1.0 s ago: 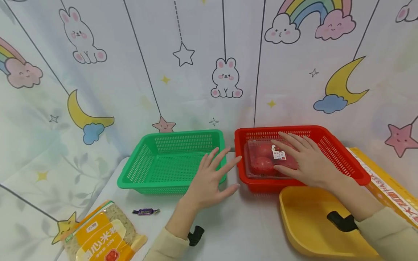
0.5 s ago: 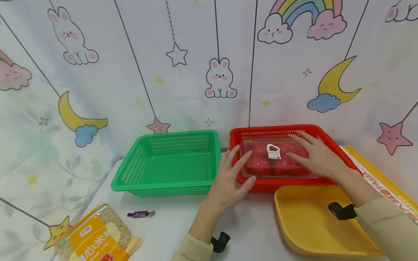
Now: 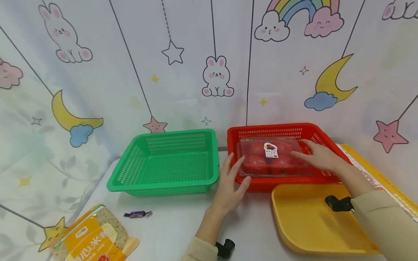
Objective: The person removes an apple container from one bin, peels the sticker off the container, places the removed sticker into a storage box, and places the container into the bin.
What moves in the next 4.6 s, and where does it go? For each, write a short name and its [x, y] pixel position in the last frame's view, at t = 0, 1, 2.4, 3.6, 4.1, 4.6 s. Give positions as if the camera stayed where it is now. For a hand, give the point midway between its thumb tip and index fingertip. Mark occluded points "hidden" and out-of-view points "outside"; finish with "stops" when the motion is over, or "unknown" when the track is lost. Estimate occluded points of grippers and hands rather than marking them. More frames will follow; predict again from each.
clear plastic container of red fruit: [272, 157] [272, 156] [288, 145] [235, 165] [217, 192] [215, 223]
white fruit label sticker: [271, 150] [270, 149] [284, 135] [233, 154] [216, 181] [215, 212]
left hand: [249, 168] [246, 172] [246, 171] [193, 161] [172, 182] [172, 213]
right hand: [299, 149] [295, 156] [312, 139] [272, 159] [264, 186] [268, 212]

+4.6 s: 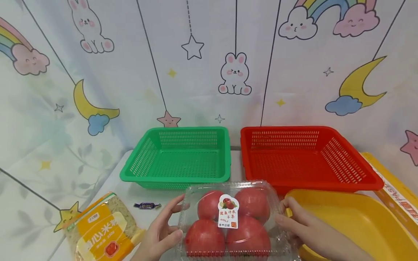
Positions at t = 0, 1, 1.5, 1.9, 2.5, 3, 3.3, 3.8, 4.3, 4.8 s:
white fruit label sticker: [228, 212] [231, 217] stops
left hand: [184, 208] [194, 210] [203, 203] [207, 206] [208, 211] stops
right hand: [282, 216] [272, 226] [256, 207] [227, 209] [225, 210] [227, 209] [229, 209] [228, 209] [228, 208] [233, 209]

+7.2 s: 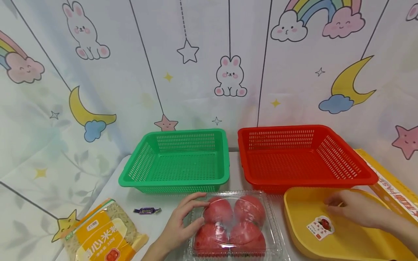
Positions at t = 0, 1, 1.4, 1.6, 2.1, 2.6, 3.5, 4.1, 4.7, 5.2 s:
clear plastic container of red fruit: hidden [231, 226] [231, 225] [231, 225] [231, 225] [229, 224] [238, 212] [207, 160] [182, 147] [172, 150]
right hand: [325, 208] [271, 212] [266, 214] [267, 215] [266, 216] [267, 215] [290, 196] [248, 148] [215, 137] [200, 139]

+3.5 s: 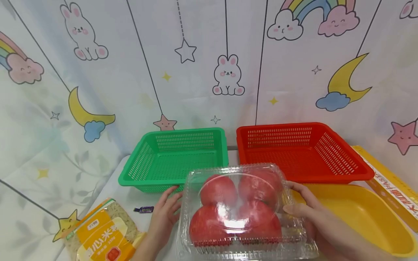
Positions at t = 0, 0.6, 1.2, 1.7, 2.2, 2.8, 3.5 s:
clear plastic container of red fruit: [236, 209] [206, 158] [181, 145] [171, 149] [171, 158] stops
left hand: [179, 190] [176, 182] stops
right hand: [288, 193] [246, 146] [214, 136] [199, 138] [195, 150] [197, 151] [202, 150]

